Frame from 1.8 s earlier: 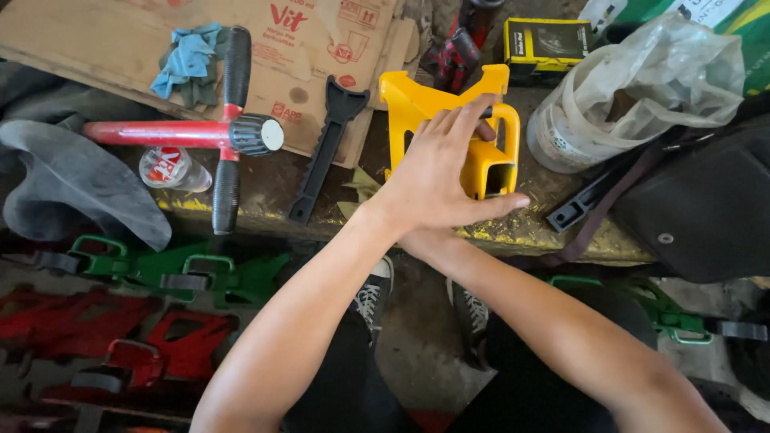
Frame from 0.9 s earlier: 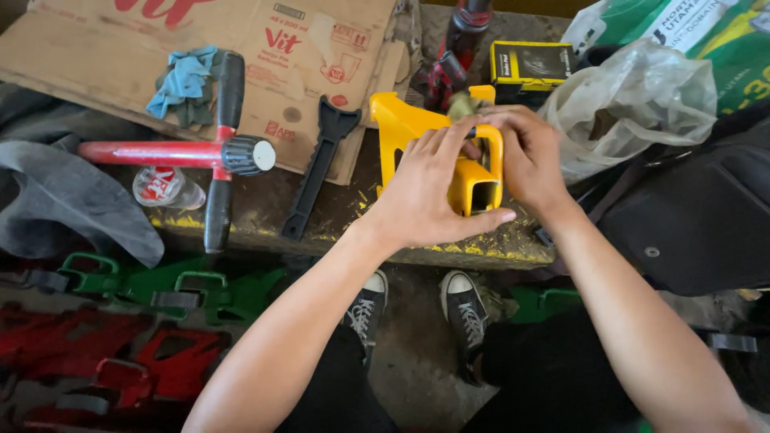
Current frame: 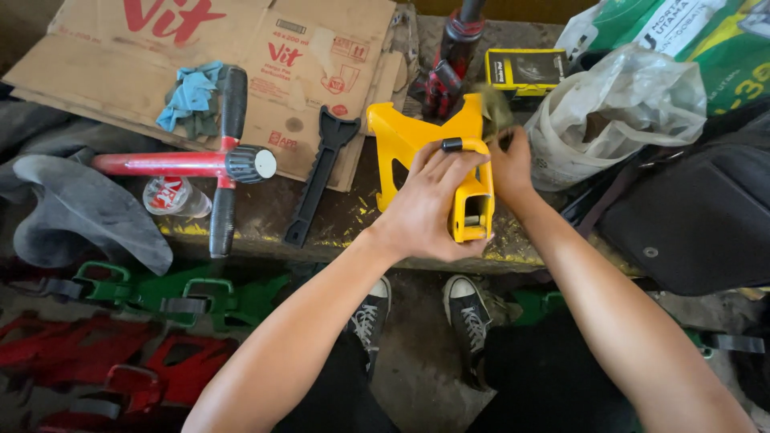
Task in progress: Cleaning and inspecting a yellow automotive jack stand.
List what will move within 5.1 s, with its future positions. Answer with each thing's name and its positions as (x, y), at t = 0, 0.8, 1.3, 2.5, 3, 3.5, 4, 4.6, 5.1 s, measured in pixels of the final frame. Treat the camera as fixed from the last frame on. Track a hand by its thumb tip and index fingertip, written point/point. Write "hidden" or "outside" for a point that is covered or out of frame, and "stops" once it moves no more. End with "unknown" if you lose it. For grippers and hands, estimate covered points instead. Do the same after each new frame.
yellow jack stand: (438, 162) (463, 173) (520, 149) (509, 175) (504, 168) (502, 167) (489, 163) (445, 197) (441, 202)
small olive-green rag: (496, 114) (552, 188) (535, 161) (492, 164) (496, 139) (473, 144) (446, 147) (394, 201) (398, 225)
left hand: (482, 235)/(486, 156) (417, 176)/(408, 83) (411, 115)/(439, 116) (439, 171)/(462, 226) (439, 189)/(428, 241) (425, 190)/(433, 238) (395, 164)/(409, 192) (395, 142)/(403, 140) (395, 150)/(400, 154)
right hand: (493, 135)/(499, 136) (522, 124)/(497, 135) (515, 171)/(506, 174) (444, 174)/(448, 186) (466, 134)/(459, 150) (435, 139)/(427, 156) (408, 155)/(411, 177) (357, 233)/(359, 196) (396, 184)/(389, 166)

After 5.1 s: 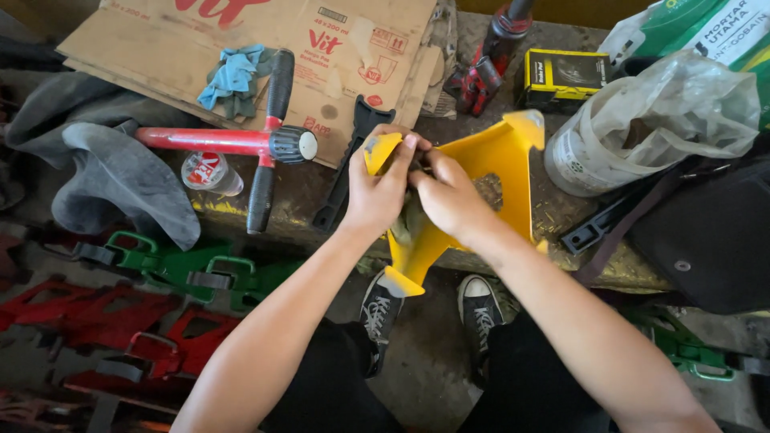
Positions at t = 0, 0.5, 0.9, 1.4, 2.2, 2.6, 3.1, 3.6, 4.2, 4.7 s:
yellow jack stand: (455, 195) (450, 174) (452, 177) (452, 185) (456, 201) (459, 205) (458, 181) (477, 196) (469, 184) (467, 194)
small olive-green rag: (410, 216) (418, 218) (423, 209) (425, 200) hidden hidden (512, 146) (475, 155) (438, 165) (423, 169)
left hand: (413, 141)/(418, 146) (387, 124)/(386, 126) (386, 124)/(383, 133) (402, 129)/(396, 141) (430, 146)/(421, 153) (441, 150)/(430, 156) (417, 126)/(414, 135) (443, 142)/(436, 147) (428, 133)/(416, 138) (377, 133)/(415, 138)
right hand: (411, 176)/(405, 159) (410, 216)/(399, 193) (436, 222)/(420, 198) (435, 242)/(419, 231) (458, 218)/(463, 218) (439, 211)/(436, 203) (521, 182)/(516, 162) (451, 185)/(446, 170) (426, 169)/(431, 153) (419, 174)/(427, 160)

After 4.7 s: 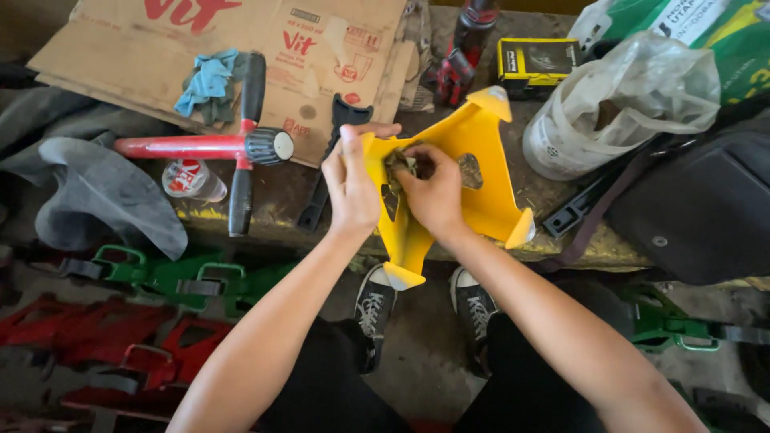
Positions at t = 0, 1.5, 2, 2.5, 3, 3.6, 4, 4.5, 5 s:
yellow jack stand: (443, 186) (440, 186) (422, 190) (421, 210) (425, 197) (428, 195) (424, 190) (431, 208) (427, 214)
small olive-green rag: (402, 165) (397, 174) (411, 186) (403, 203) (404, 178) (400, 170) (398, 169) hidden hidden
left hand: (350, 130)/(389, 134) (356, 131)/(389, 141) (334, 125)/(371, 138) (340, 134)/(375, 148) (350, 125)/(384, 141) (361, 120)/(393, 139) (350, 116)/(387, 136) (354, 131)/(389, 148) (348, 131)/(385, 151)
right hand: (398, 170)/(405, 156) (390, 183)/(384, 162) (413, 189)/(410, 173) (406, 197)/(398, 168) (416, 201)/(405, 182) (411, 191)/(405, 174) (414, 194)/(417, 195) (436, 191)/(432, 158) (447, 209)/(445, 207)

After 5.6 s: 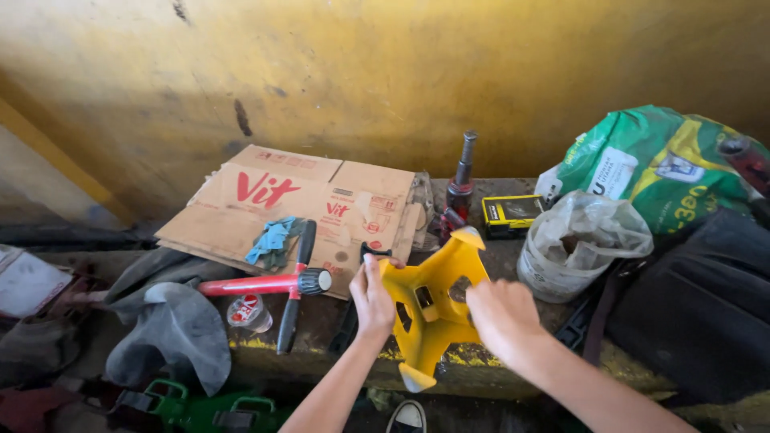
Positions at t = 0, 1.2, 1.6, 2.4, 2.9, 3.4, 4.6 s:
yellow jack stand: (433, 307) (440, 301) (451, 318) (446, 310) (445, 303) stops
small olive-green rag: hidden hidden hidden (427, 294) (411, 292) (427, 318) (422, 309)
left hand: (369, 256)/(396, 266) (383, 255)/(408, 267) (402, 260)/(421, 266) (386, 260)/(411, 267) (380, 259)/(410, 264) (380, 259)/(407, 271) (384, 262)/(410, 272)
right hand: (489, 313)/(487, 316) (471, 277)/(459, 258) (418, 307)/(410, 289) (423, 301)/(420, 290) (405, 292)/(399, 283) (417, 332)/(417, 325) (436, 322)/(430, 320)

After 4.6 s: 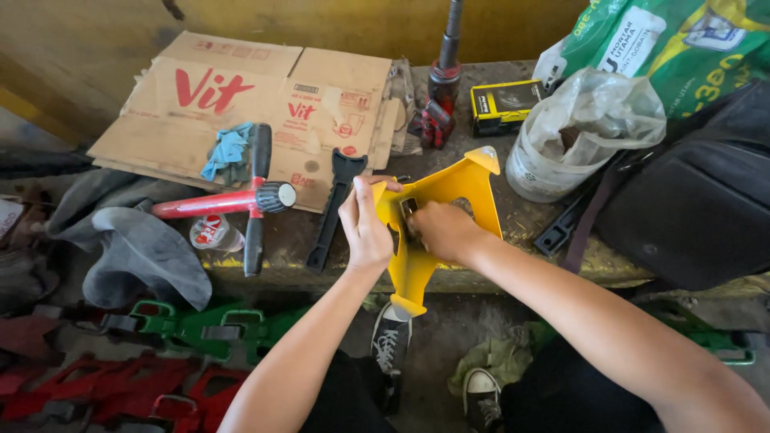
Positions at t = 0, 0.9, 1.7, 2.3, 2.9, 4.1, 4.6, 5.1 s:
yellow jack stand: (431, 226) (439, 221) (434, 210) (434, 205) (421, 202) (428, 221) (434, 221) (435, 222)
small olive-green rag: (411, 226) (470, 151) (406, 231) (406, 285) (507, 228) (437, 242) (433, 238) hidden
left hand: (358, 180)/(392, 188) (351, 179)/(390, 189) (329, 181)/(383, 174) (362, 152)/(380, 171) (345, 150)/(365, 167) (383, 161)/(395, 184) (381, 160)/(395, 183) (392, 165)/(401, 183)
right hand: (427, 239)/(421, 237) (485, 138)/(498, 138) (403, 240)/(414, 226) (411, 336)/(417, 310) (508, 231)/(520, 224) (474, 268)/(457, 253) (475, 259)/(457, 249) (468, 257)/(471, 257)

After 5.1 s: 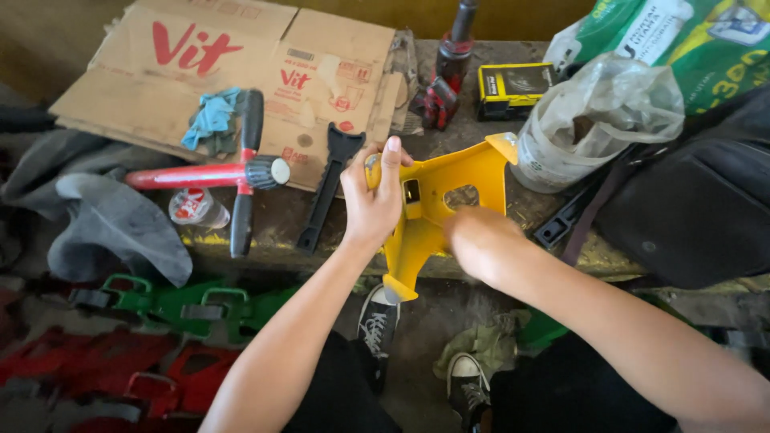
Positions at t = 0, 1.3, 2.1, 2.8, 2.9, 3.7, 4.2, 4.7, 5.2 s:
yellow jack stand: (436, 207) (446, 219) (445, 213) (432, 207) (433, 210) (435, 209) (432, 202) (430, 189) (432, 191)
small olive-green rag: hidden (415, 245) (428, 191) (412, 188) (413, 189) (453, 180) (481, 174) (441, 203) (439, 148)
left hand: (394, 141)/(401, 162) (408, 149)/(412, 169) (407, 144)/(414, 166) (387, 136)/(399, 157) (387, 137)/(400, 160) (391, 138)/(403, 160) (383, 133)/(397, 155) (364, 130)/(384, 151) (367, 133)/(388, 153)
right hand: (461, 245)/(464, 245) (409, 257)/(403, 249) (413, 194)/(413, 183) (433, 197)/(428, 189) (434, 201)/(433, 196) (456, 194)/(438, 181) (496, 200)/(499, 191) (459, 213)/(444, 206) (447, 170)/(448, 150)

